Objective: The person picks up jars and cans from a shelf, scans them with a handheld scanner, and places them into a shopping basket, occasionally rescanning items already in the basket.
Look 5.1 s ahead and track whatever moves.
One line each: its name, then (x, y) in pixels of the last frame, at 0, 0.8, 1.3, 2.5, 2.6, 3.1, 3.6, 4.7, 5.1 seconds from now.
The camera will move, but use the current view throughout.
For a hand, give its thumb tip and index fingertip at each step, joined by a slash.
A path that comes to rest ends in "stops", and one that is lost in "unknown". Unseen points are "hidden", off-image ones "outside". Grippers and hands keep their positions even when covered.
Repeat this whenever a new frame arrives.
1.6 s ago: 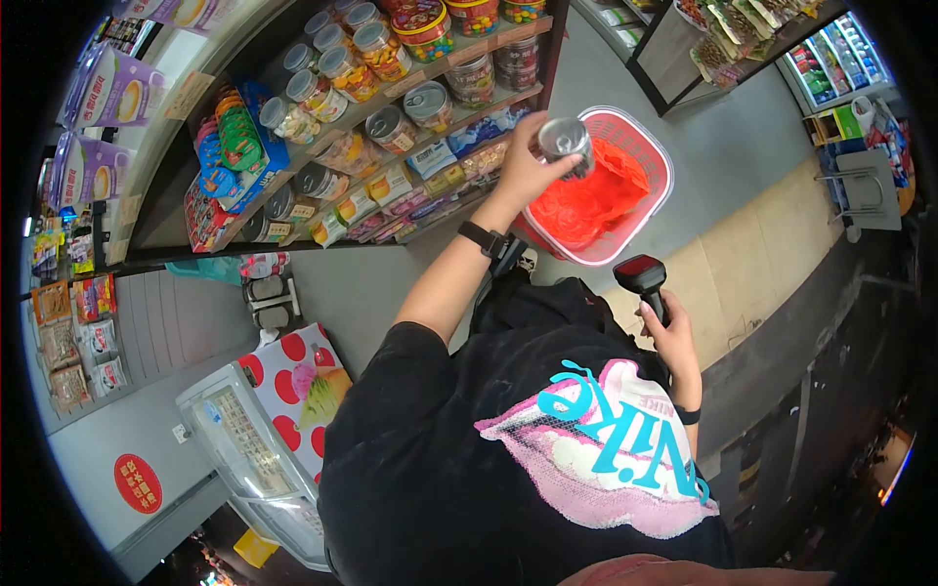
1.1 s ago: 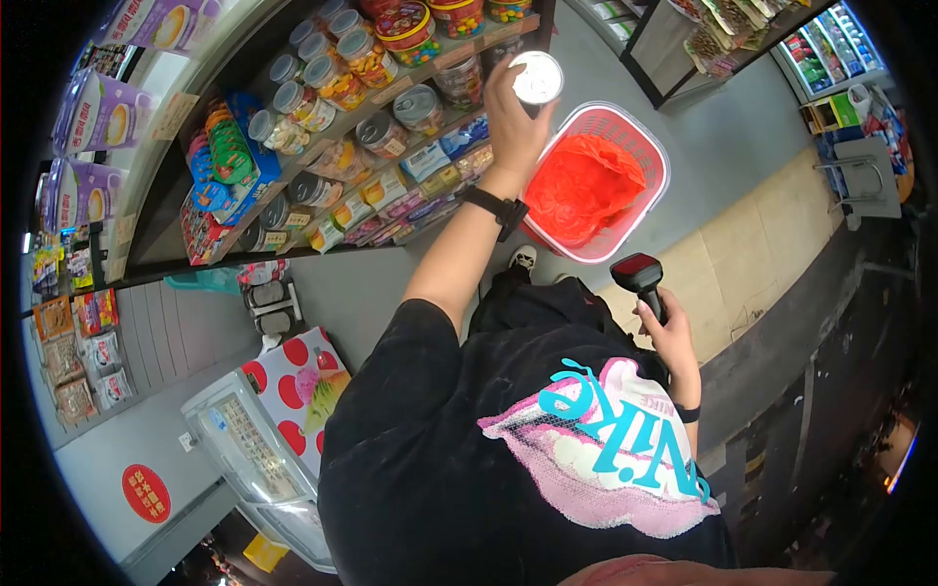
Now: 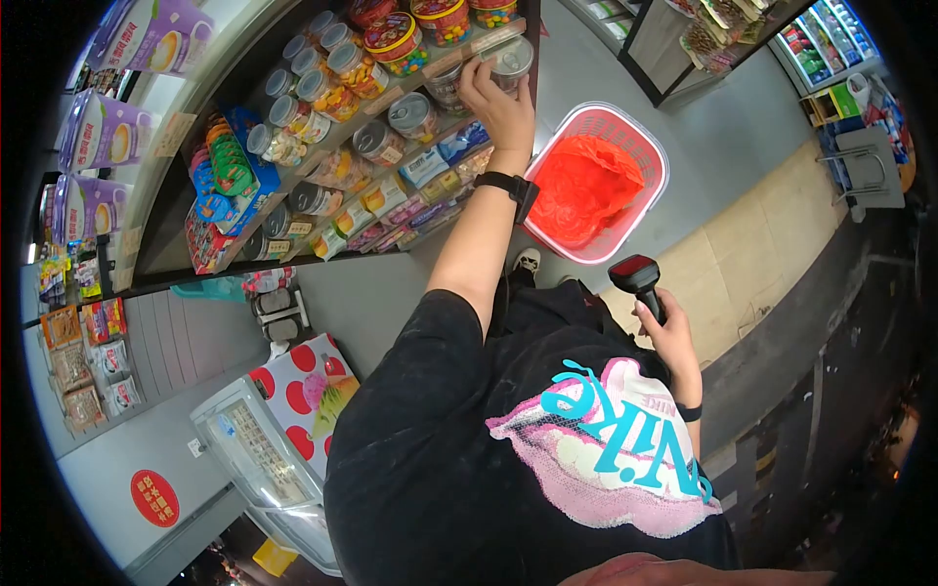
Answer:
clear jar of dark snacks with silver lid: (509, 63) (499, 59) (499, 62) (501, 61) (501, 61) (508, 74) (536, 162) (614, 296) (611, 273)
black handheld barcode scanner: (638, 281) (636, 279) (634, 279) (632, 280) (631, 280) (632, 280) (633, 273) (661, 258) (666, 257)
left hand: (531, 78)/(489, 57) (521, 80)/(504, 67) (528, 95)/(477, 74) (489, 50)/(496, 64) (490, 48)/(496, 64) (488, 78)/(502, 81) (514, 124)/(549, 138) (632, 283)/(621, 296) (616, 278)/(606, 261)
right hand: (638, 305)/(643, 292) (637, 302)/(641, 290) (635, 304)/(639, 291) (634, 304)/(637, 291) (634, 305)/(637, 292) (632, 304)/(636, 292) (633, 298)/(637, 285) (625, 315)/(664, 264) (629, 308)/(668, 264)

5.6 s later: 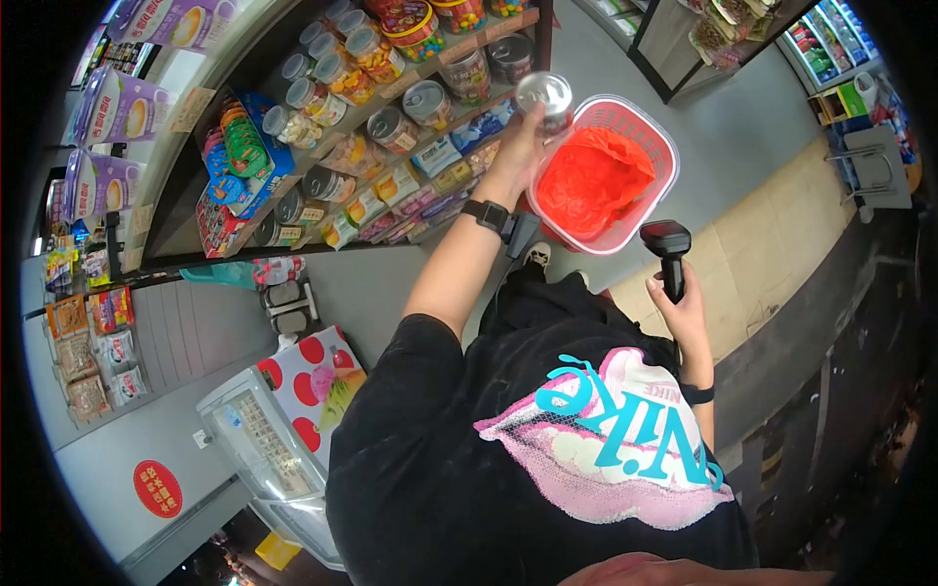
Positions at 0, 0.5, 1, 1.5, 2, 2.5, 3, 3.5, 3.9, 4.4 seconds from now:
clear jar of dark snacks with silver lid: (544, 104) (517, 62) (511, 52) stops
black handheld barcode scanner: (668, 246) (665, 250) (658, 251) (654, 253) (652, 254) (650, 255) (650, 253) (644, 251) stops
left hand: (542, 104)/(552, 97) (524, 65)/(524, 61) (507, 42)/(524, 60) (506, 61)/(525, 60) (513, 60)/(530, 53) (515, 71)/(525, 66) (362, 159)/(319, 178) (368, 152)/(319, 162) stops
right hand: (647, 284)/(665, 263) (649, 284)/(664, 264) (648, 283)/(661, 266) (645, 284)/(658, 267) (643, 285)/(654, 271) (642, 287)/(653, 272) (645, 283)/(654, 271) (640, 283)/(650, 275) stops

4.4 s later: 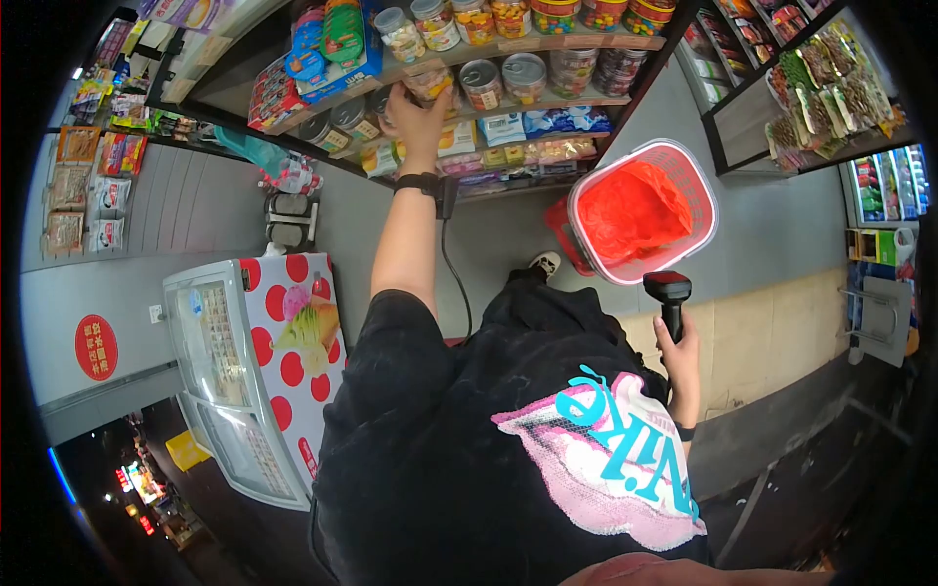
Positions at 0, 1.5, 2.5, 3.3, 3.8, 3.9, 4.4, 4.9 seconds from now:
black handheld barcode scanner: (668, 293) (668, 285) (668, 285) (677, 299) (675, 306) (677, 307) (675, 295) (685, 311)
left hand: (451, 90)/(404, 76) (364, 111)/(340, 100) (486, 138)/(489, 113) (553, 154)/(572, 136) (543, 239)/(560, 224) (532, 239)/(543, 225) (505, 239)/(502, 229) (597, 215)/(575, 202)
right hand: (656, 320)/(664, 315) (655, 312)/(664, 305) (655, 311)/(666, 305) (662, 319)/(673, 316) (662, 322)/(671, 324) (663, 322)/(672, 324) (662, 311)/(670, 313) (673, 326)/(679, 330)

